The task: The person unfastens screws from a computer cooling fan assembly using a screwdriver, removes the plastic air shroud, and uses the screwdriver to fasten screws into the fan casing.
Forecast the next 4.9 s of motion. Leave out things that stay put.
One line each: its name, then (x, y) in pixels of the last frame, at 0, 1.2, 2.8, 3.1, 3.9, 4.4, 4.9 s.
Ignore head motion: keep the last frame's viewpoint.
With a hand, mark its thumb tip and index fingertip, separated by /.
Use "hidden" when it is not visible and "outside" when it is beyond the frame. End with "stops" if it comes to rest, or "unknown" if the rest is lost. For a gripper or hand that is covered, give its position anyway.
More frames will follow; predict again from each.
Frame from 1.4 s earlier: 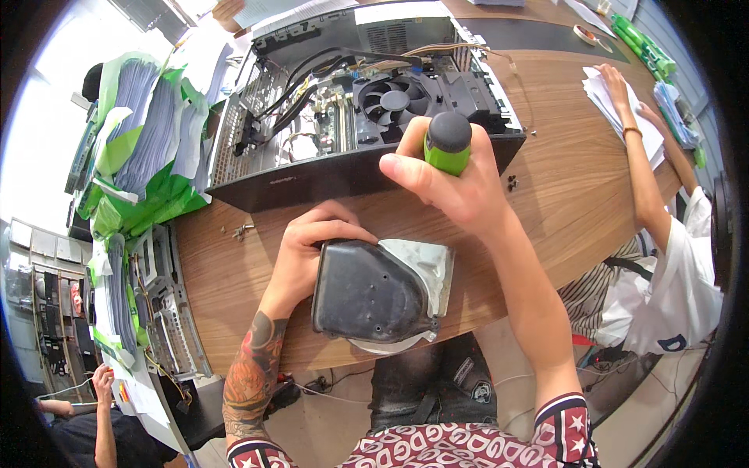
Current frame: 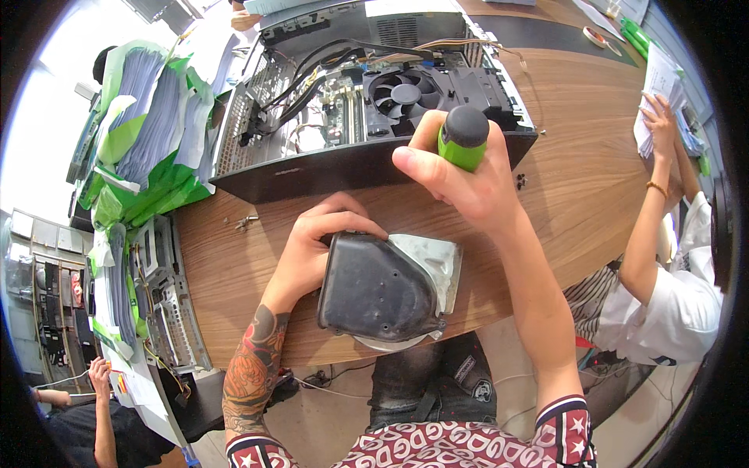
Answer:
green and black screwdriver: (462, 140) (464, 141) (462, 142) (451, 141) (412, 142) (407, 145) (406, 144)
gray metal bracket plate: (396, 343) (396, 343) (396, 343) (396, 343) (407, 332) (402, 336) (401, 338)
left hand: (377, 257)/(381, 235) (375, 252)/(376, 230) (366, 254)/(374, 227) (349, 249)/(367, 220) (407, 362)/(407, 299) (400, 345)/(409, 290) (389, 340)/(406, 283)
right hand: (396, 163)/(416, 169) (399, 162)/(417, 171) (396, 164)/(419, 171) (388, 161)/(413, 168) (382, 162)/(396, 161) (379, 165)/(394, 164) (373, 165)/(392, 163)

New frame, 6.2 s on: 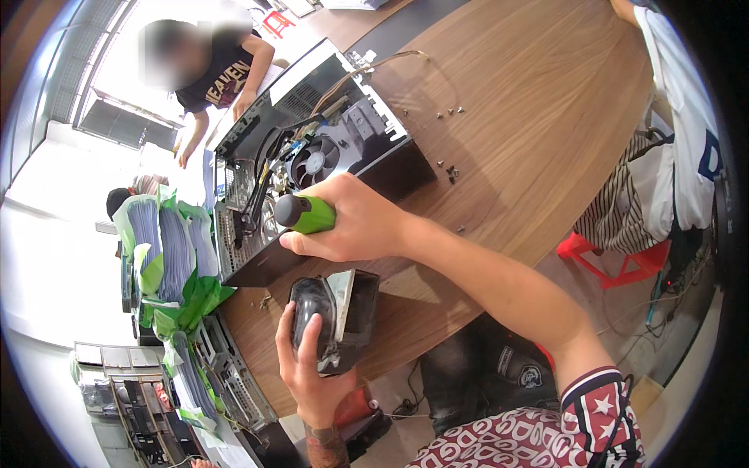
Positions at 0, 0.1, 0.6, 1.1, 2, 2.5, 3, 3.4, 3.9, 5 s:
green and black screwdriver: (309, 215) (312, 213) (321, 204) (320, 205) (319, 207) (321, 205) (330, 204) (338, 197) (351, 181) (337, 221)
black blower fan with shroud: (331, 318) (320, 319) (301, 320) (300, 314) (302, 314) (325, 307) (348, 299) stops
gray metal bracket plate: hidden hidden (351, 348) (338, 347) (337, 349) (364, 350) (385, 348) (391, 343) (391, 343) (382, 347)
left hand: (344, 347)/(312, 312) (338, 344)/(292, 313) (298, 354)/(284, 336) (294, 339)/(282, 322) (274, 332)/(296, 353) (301, 326)/(318, 346) (321, 319)/(337, 331) (259, 288)/(279, 300) (299, 247)/(297, 259) (311, 250)/(311, 259)
right hand: (290, 244)/(310, 233) (291, 241)/(312, 230) (293, 237)/(319, 229) (291, 238)/(322, 227) (291, 238)/(322, 227) (294, 238)/(312, 228) (300, 234)/(326, 232) (305, 231)/(330, 228) (328, 213)/(344, 212) (311, 246)/(314, 232)

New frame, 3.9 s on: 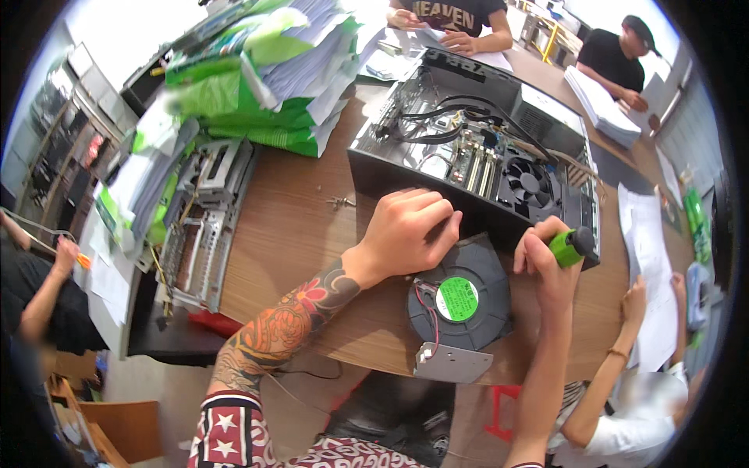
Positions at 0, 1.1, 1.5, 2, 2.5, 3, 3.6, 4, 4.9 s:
green and black screwdriver: (566, 248) (541, 259) (533, 259) (531, 259) (530, 263) (507, 262) (370, 162) (312, 147) (310, 144)
gray metal bracket plate: (453, 364) (454, 366) (452, 364) (453, 364) (458, 363) (441, 377) (391, 371) stops
left hand: (452, 217)/(439, 221) (448, 226)/(436, 230) (446, 228)/(435, 229) (450, 229)/(432, 234) (470, 244)/(480, 210) (498, 282)/(517, 238) (360, 134)/(362, 133) (312, 111)/(310, 115) (312, 110)/(303, 119)
right hand: (524, 238)/(528, 249) (487, 239)/(491, 230) (479, 238)/(478, 240) (475, 237)/(477, 241) (473, 239)/(482, 242) (461, 259)/(467, 234) (462, 244)/(465, 231) stops

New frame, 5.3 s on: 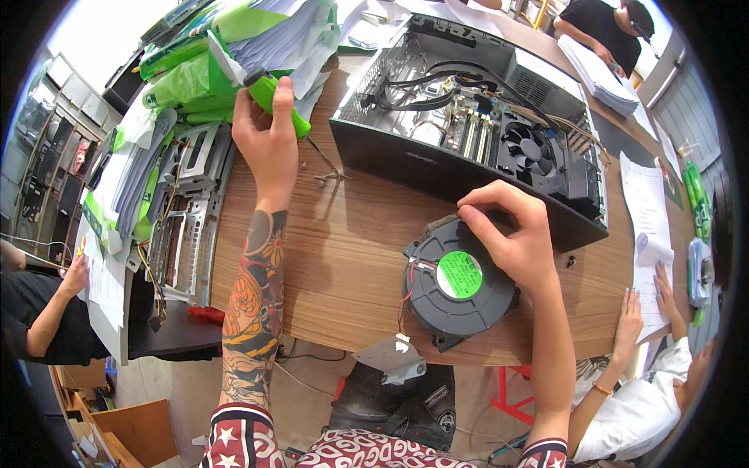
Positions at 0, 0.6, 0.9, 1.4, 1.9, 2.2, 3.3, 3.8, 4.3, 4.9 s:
green and black screwdriver: (290, 115) (286, 115) (291, 115) (289, 115) (291, 113) (301, 112) (289, 117) (287, 116) (293, 116) (317, 119)
small silver screw: hidden hidden hidden hidden hidden hidden (344, 182) (345, 183) (359, 185) (335, 238)
left hand: (284, 82)/(282, 85) (274, 79)/(274, 86) (281, 79)/(282, 84) (277, 80)/(277, 86) (277, 79)/(277, 84) (296, 80)/(289, 89) (273, 80)/(277, 89) (270, 78)/(274, 86) (272, 76)/(279, 86) (274, 77)/(294, 94)

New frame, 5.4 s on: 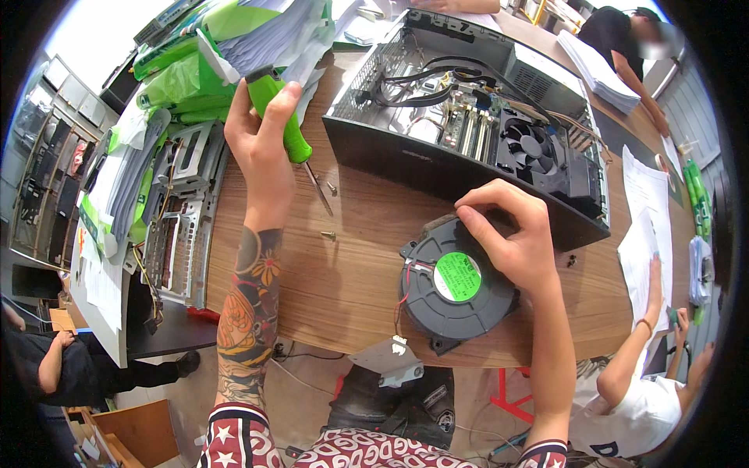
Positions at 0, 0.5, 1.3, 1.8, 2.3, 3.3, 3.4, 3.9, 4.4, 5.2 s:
green and black screwdriver: (289, 133) (308, 122) (308, 119) (397, 147) (422, 184) (452, 173) (466, 187) (471, 219) (492, 213) (572, 245)
black blower fan with shroud: (458, 281) (458, 281) (455, 281) (459, 283) (460, 283) (414, 272) (412, 270) (369, 255) (387, 257) (480, 274)
left hand: (289, 86)/(283, 85) (328, 92)/(306, 97) (328, 88)/(305, 93) (378, 131)/(368, 116) (428, 228)/(422, 162) (421, 224)/(424, 200) (419, 223)/(420, 201) (375, 188)/(382, 161) (396, 183)/(403, 166) (471, 212)/(475, 204)
right hand: (465, 213)/(466, 206) (465, 213)/(466, 206) (463, 213)/(465, 205) (458, 227)/(473, 178) (457, 220)/(462, 188) (447, 196)/(468, 190) (450, 196)/(468, 193) (460, 209)/(467, 212) (477, 213)/(480, 216) (538, 198)/(514, 193)

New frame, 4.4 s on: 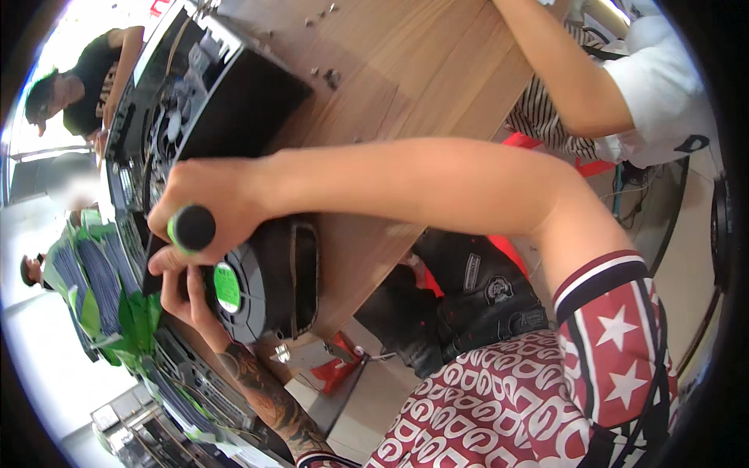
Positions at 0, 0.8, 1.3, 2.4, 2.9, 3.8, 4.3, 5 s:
green and black screwdriver: (191, 229) (221, 147) (215, 113) (230, 194) (228, 199) (229, 208) (238, 206) (232, 199)
black blower fan with shroud: (255, 284) (263, 240) (265, 218) (255, 271) (259, 266) (260, 268) (254, 273) (254, 268)
left hand: (191, 264)/(184, 248) (193, 242)/(193, 230) (185, 248)/(188, 231) (204, 246)/(206, 237) (205, 244)/(203, 235) (209, 244)/(208, 238) stops
right hand: (166, 273)/(196, 237) (181, 175)/(203, 170) (173, 149)/(195, 151) (181, 246)/(199, 225) (179, 254)/(200, 229) (187, 255)/(206, 228) (196, 248)/(206, 227) (199, 238)/(203, 223)

